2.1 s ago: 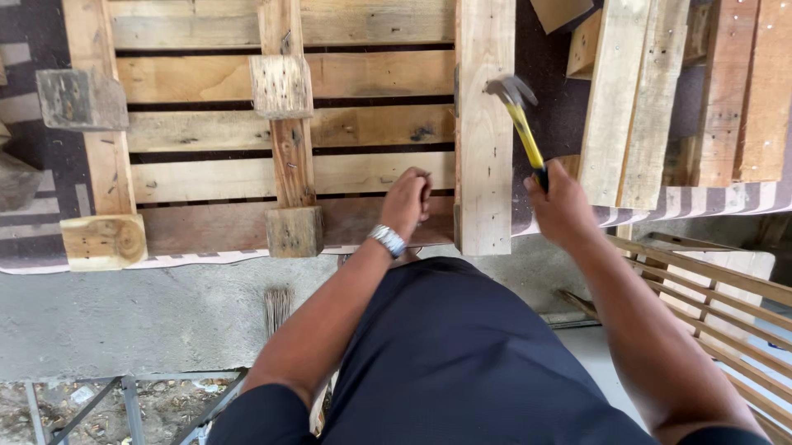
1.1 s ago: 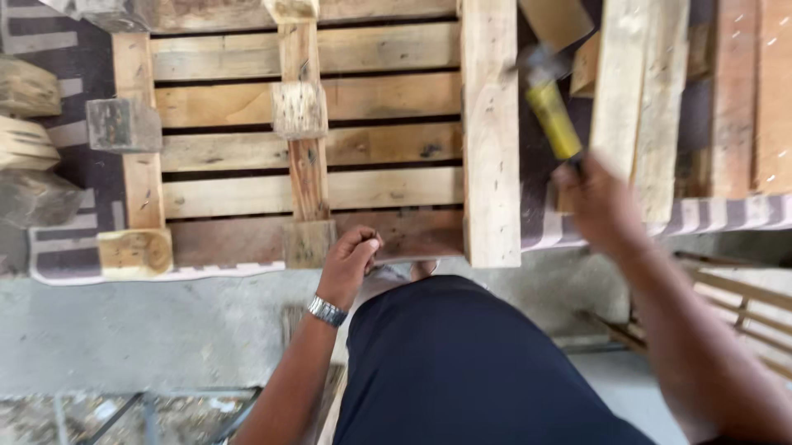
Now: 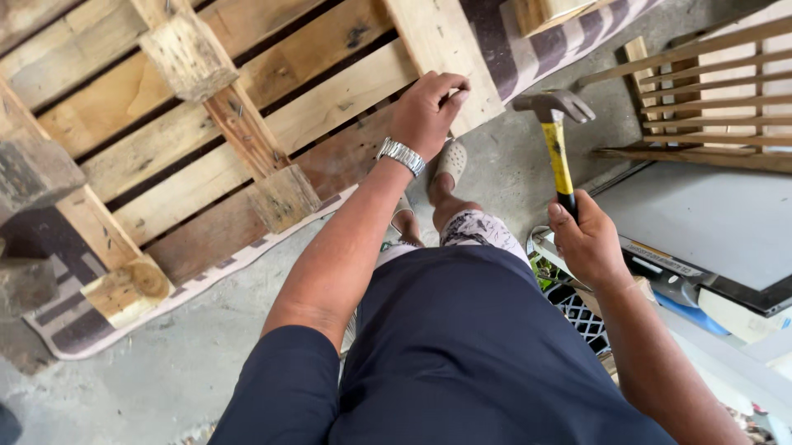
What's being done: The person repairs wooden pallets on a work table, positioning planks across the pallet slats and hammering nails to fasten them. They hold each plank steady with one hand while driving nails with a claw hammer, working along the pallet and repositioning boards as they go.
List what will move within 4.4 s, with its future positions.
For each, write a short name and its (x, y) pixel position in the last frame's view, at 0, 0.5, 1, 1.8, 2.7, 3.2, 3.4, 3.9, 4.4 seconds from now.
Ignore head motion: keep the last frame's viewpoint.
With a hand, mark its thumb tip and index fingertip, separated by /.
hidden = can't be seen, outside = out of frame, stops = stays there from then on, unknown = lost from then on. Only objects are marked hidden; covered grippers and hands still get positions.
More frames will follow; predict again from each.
claw hammer with yellow and black handle: (557, 158) (551, 139) (577, 118) hidden (612, 99) (651, 114) (506, 133) (502, 128) outside
bunch of dark nails: (417, 116) (446, 109) (433, 107) (244, 188) hidden hidden hidden hidden (360, 185)
left hand: (463, 96)/(464, 88) (463, 93)/(462, 86) (443, 101)/(447, 80) (245, 184)/(245, 179) (243, 178)/(247, 179) (242, 176)/(249, 179) (242, 175)/(248, 178) (230, 183)/(232, 182) (349, 165)/(356, 161)
right hand: (554, 204)/(556, 212) (544, 181)/(552, 179) (550, 170)/(559, 175) (612, 147)/(608, 155) (565, 170)/(570, 170) (561, 166)/(564, 167) (517, 165)/(532, 170) (517, 171)/(530, 170) (598, 30)/outside

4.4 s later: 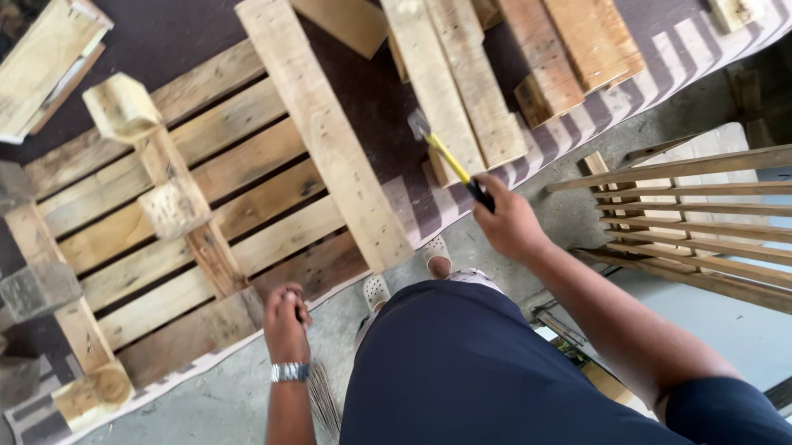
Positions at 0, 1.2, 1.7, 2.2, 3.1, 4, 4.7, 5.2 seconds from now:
claw hammer with yellow and black handle: (453, 163) (472, 106) (472, 106) (472, 106) (472, 106) hidden hidden hidden
wide rough orange-brown plank: (594, 35) outside hidden hidden (234, 142) (63, 290) (8, 288) (18, 283)
narrow pale plank with dark grain: (735, 10) (735, 10) (666, 11) (585, 12) (218, 179) (168, 192) (235, 172) (146, 214)
bunch of dark nails: (298, 313) hidden hidden hidden hidden outside hidden hidden
left hand: (290, 296)/(297, 293) (423, 303)/(427, 306) (462, 338)/(459, 324) (453, 331)/(456, 332) outside outside/(121, 444) (58, 366)/(67, 359) (186, 299)/(194, 290)
right hand: (477, 207)/(479, 181) (601, 26)/outside unknown

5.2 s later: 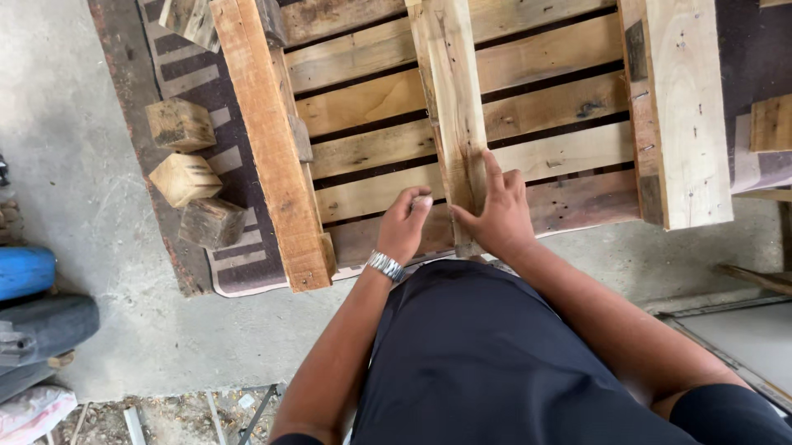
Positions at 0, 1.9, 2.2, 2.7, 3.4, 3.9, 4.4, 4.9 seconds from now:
claw hammer with yellow and black handle: hidden hidden hidden (556, 134) (550, 166) (416, 211) (397, 192) (397, 192)
wide rough orange-brown plank: (266, 130) (266, 130) (266, 130) (266, 130) (257, 128) (288, 152) (312, 106) (444, 102)
narrow pale plank with dark grain: (450, 93) (444, 119) (445, 117) (385, 106) (356, 113) stops
left hand: (427, 201)/(426, 194) (448, 200)/(444, 205) (448, 200)/(447, 199) (399, 196)/(387, 201) (319, 208)/(306, 190) (285, 200)/(305, 195) (335, 180)/(339, 185) (453, 159)/(447, 170)

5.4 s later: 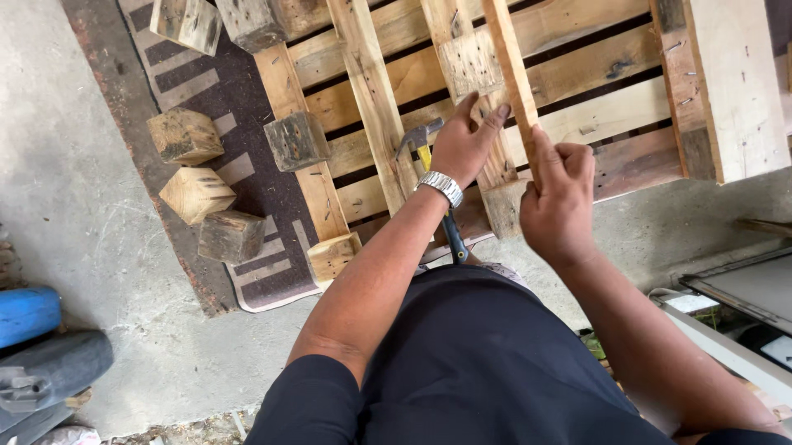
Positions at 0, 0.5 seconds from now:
wide rough orange-brown plank: (512, 62) (484, 79)
left hand: (504, 108)/(481, 101) (492, 110)/(480, 123)
right hand: (530, 187)/(540, 130) (488, 211)/(500, 150)

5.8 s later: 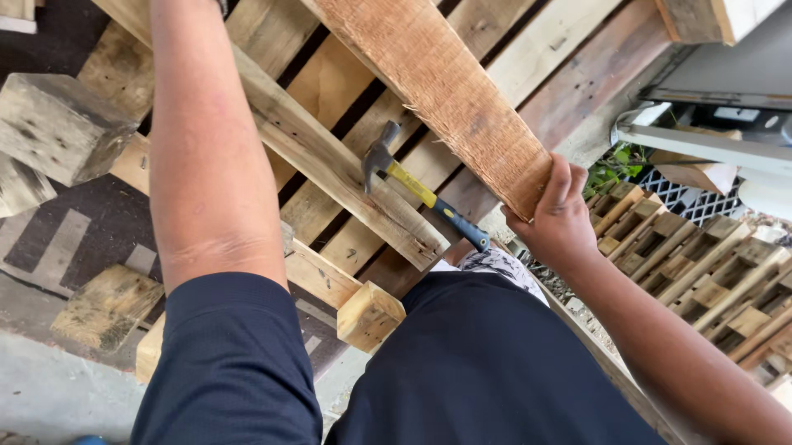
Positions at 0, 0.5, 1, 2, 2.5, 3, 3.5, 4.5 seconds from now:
claw hammer with yellow and black handle: (421, 193) (421, 193) (421, 193) (487, 269) (554, 255) (545, 251) stops
wide rough orange-brown plank: (427, 74) (418, 62) (478, 119) stops
right hand: (505, 211)/(555, 152) (506, 213)/(555, 152) (508, 237)/(563, 180) (526, 301)/(522, 276) (568, 293)/(566, 275) (560, 286)/(557, 269) (557, 289)/(554, 271) (556, 294)/(550, 271)

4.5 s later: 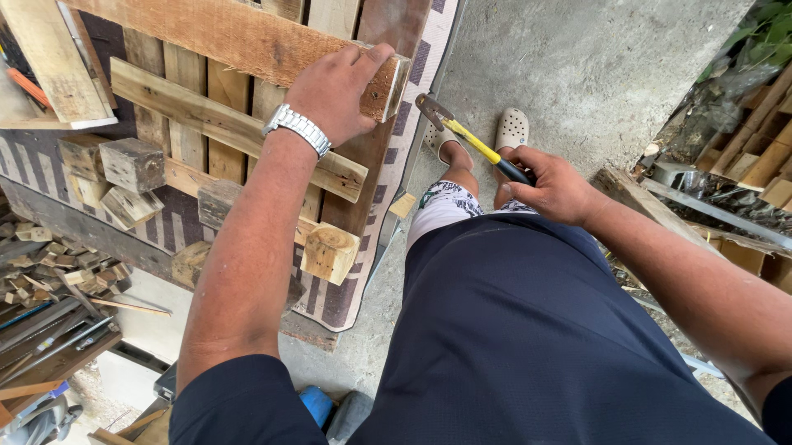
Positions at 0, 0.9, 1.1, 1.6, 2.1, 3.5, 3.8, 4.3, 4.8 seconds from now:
claw hammer with yellow and black handle: (478, 145) (501, 133) (502, 149) (477, 159) (470, 154) (430, 140) (436, 142) (435, 129) (430, 132)
bunch of dark nails: hidden (337, 120) (337, 138) (324, 139) (317, 129) (366, 90) (369, 90) (352, 68) hidden
left hand: (373, 123)/(386, 47) (335, 111)/(339, 94) (333, 123)/(333, 114) (318, 117)/(320, 111) (319, 103)/(327, 97) (378, 74)/(381, 67) (377, 75)/(383, 68) (362, 59)/(377, 51) (360, 46)/(348, 42)
right hand: (509, 189)/(503, 165) (511, 192)/(518, 180) (506, 203)/(512, 191) (487, 218)/(494, 201) (479, 214)/(488, 196) (447, 188)/(462, 170) (445, 187)/(465, 173) stops

